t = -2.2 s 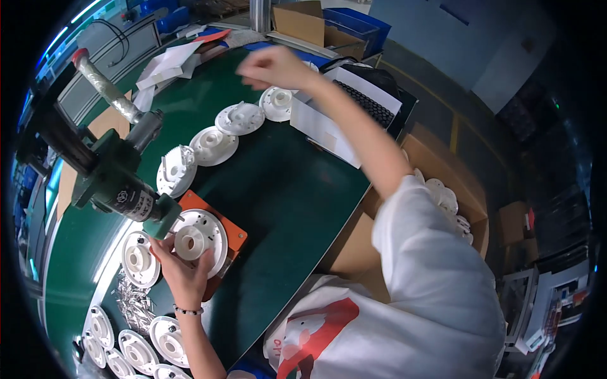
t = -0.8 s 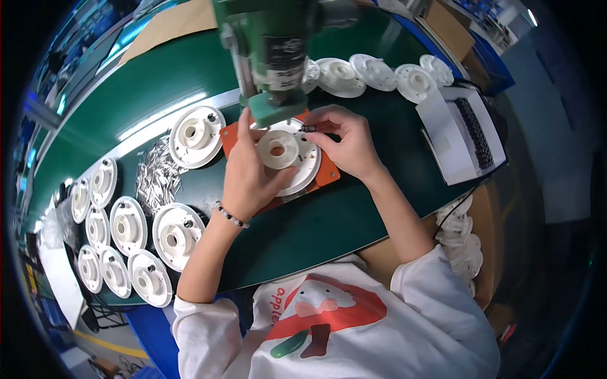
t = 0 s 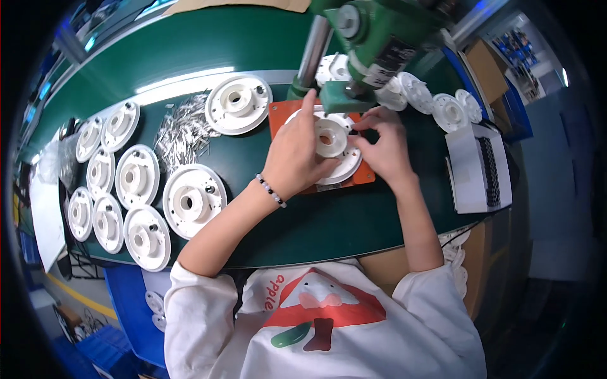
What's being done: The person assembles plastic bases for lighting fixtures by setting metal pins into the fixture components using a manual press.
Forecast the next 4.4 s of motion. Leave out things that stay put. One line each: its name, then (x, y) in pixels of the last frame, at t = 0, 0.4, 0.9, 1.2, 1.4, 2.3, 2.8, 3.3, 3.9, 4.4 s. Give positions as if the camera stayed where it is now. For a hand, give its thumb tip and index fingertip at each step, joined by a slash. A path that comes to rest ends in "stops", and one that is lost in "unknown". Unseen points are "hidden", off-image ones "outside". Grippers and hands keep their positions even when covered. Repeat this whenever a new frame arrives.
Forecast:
white round plastic base: (325, 145) (335, 151) (398, 179) (416, 156) (424, 159) stops
white round plastic base: (332, 71) (332, 71) (332, 71) (332, 71) (332, 71) (369, 157) (332, 149) (330, 147) (328, 148) (324, 145)
small black plastic insert: (354, 133) (359, 131) (428, 170) (438, 166) stops
left hand: (333, 159)/(311, 90) (341, 157)/(293, 84) (352, 174)/(316, 96) (328, 147)/(295, 83) (326, 139)/(285, 77) (323, 128)/(313, 97) (310, 164)/(292, 125) (326, 158)/(313, 117) (327, 160)/(313, 118) (308, 146)/(295, 120)
right hand: (354, 138)/(360, 129) (357, 137)/(357, 120) (427, 176)/(428, 162) (427, 152)/(449, 138) (370, 110)/(365, 85) (404, 133)/(388, 131) (364, 116)/(366, 107) (360, 146)/(357, 131) (358, 141)/(349, 129) (370, 149)/(370, 127)

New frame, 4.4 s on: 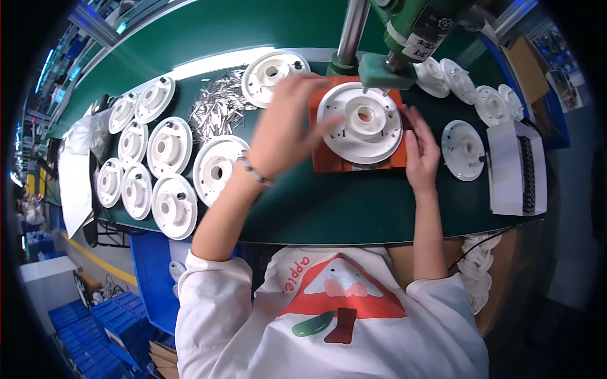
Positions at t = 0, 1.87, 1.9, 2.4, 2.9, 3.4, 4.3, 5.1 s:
small metal pin: hidden (332, 194) (333, 196) (361, 209) (357, 199) (369, 204) (377, 212) (379, 91)
small metal pin: hidden hidden hidden hidden hidden (355, 199) (348, 205) (307, 133)
left hand: (342, 122)/(329, 94) (319, 199)/(332, 147) (319, 206)/(335, 156) (231, 120)/(226, 117) (263, 127)/(261, 122) (352, 203)/(353, 198) (349, 211)/(351, 210) (298, 131)/(302, 120)
right hand: (408, 132)/(409, 109) (337, 193)/(333, 187) (337, 198)/(334, 194) (359, 209)/(361, 207) (355, 202)/(357, 199) (353, 211)/(350, 200) (352, 220)/(359, 209) (367, 102)/(366, 98)

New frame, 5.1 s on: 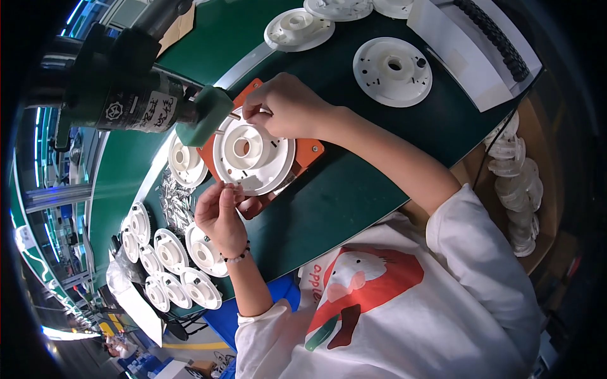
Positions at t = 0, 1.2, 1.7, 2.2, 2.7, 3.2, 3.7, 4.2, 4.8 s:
red-tipped press lever: hidden outside outside outside outside outside outside outside (307, 52)
small metal pin: (230, 186) (226, 143) (230, 143) (233, 143) hidden hidden hidden hidden hidden
left hand: (223, 191)/(220, 180) (224, 147)/(221, 142) (229, 150)/(228, 142) (231, 152)/(233, 143) (231, 151)/(220, 137) (232, 153)/(236, 139) (261, 158)/(202, 134) (275, 152)/(202, 131) (277, 154)/(208, 130)
right hand: (254, 119)/(251, 116) (274, 134)/(263, 128) (273, 137)/(263, 130) (274, 141)/(263, 131) (277, 135)/(262, 130) (280, 123)/(264, 121) (282, 115)/(258, 95) unknown

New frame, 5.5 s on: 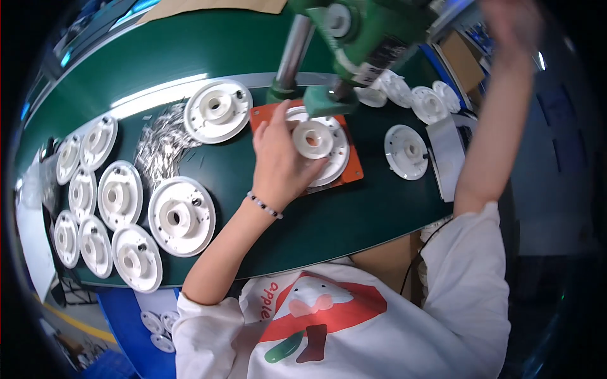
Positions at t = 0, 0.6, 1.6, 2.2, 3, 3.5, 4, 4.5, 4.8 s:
white round plastic base: (316, 146) (296, 146) (301, 146) (310, 146) (313, 158) (378, 184) stops
white round plastic base: (372, 92) (372, 92) (372, 92) (372, 92) (372, 92) (372, 92) (348, 81) (371, 92) (351, 164)
red-tipped press lever: (455, 9) outside hidden hidden hidden hidden hidden hidden hidden
small black plastic insert: hidden hidden hidden (330, 131) (341, 132) (399, 193) (401, 195) (401, 195) hidden
left hand: (317, 160)/(284, 103) (292, 159)/(261, 109) (301, 158)/(271, 110) (315, 159)/(284, 106) (317, 162)/(270, 106) (376, 205)/(385, 166) (319, 194)/(331, 186) (299, 189)/(312, 182) (310, 183)/(326, 149)

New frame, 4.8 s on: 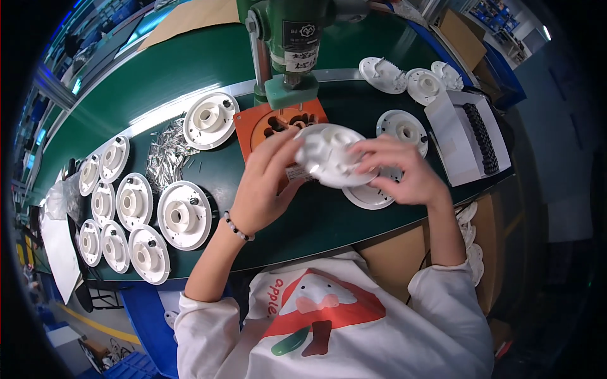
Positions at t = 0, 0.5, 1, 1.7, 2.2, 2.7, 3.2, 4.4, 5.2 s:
white round plastic base: (335, 155) (281, 140) (290, 140) stops
small metal pin: hidden hidden hidden hidden hidden hidden hidden (361, 212) (292, 110)
left hand: (296, 176)/(302, 142) (299, 173)/(309, 156) (297, 155)/(279, 119) (298, 156)/(277, 115) (191, 149)/(189, 146) (203, 150)/(201, 146) (296, 193)/(304, 206) (195, 155)/(192, 153) (211, 170)/(211, 164)
right hand: (375, 181)/(361, 170) (327, 158)/(320, 130) (332, 140)/(317, 121) (345, 135)/(313, 122) (372, 181)/(362, 149) (366, 205)/(349, 194) (301, 202)/(295, 194) (363, 214)/(368, 208) (296, 118)/(294, 114)

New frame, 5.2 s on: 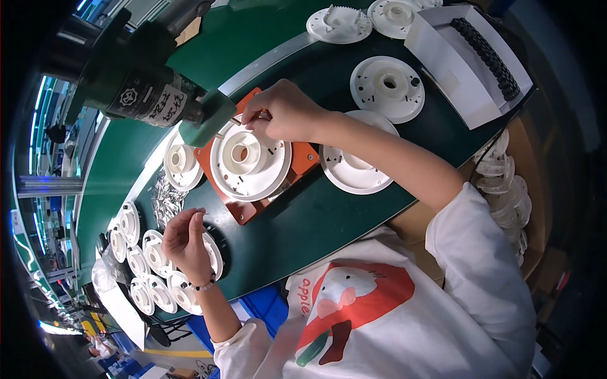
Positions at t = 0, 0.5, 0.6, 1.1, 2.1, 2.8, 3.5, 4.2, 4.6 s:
red-tipped press lever: hidden hidden hidden hidden hidden hidden outside (357, 34) outside
small metal pin: (203, 210) (205, 206) (204, 208) (218, 163) hidden hidden hidden hidden hidden
left hand: (195, 214)/(192, 209) (198, 210)/(194, 206) (197, 212)/(194, 206) (214, 167)/(210, 162) (228, 157)/(229, 150) (223, 159)/(223, 150) (270, 172)/(203, 139) (266, 172)/(203, 139) (257, 174)/(196, 142)
right hand: (252, 124)/(247, 121) (253, 126)/(250, 126) (254, 127)/(251, 127) (273, 136)/(253, 124) (279, 182)/(276, 173) (279, 184)/(280, 175) unknown

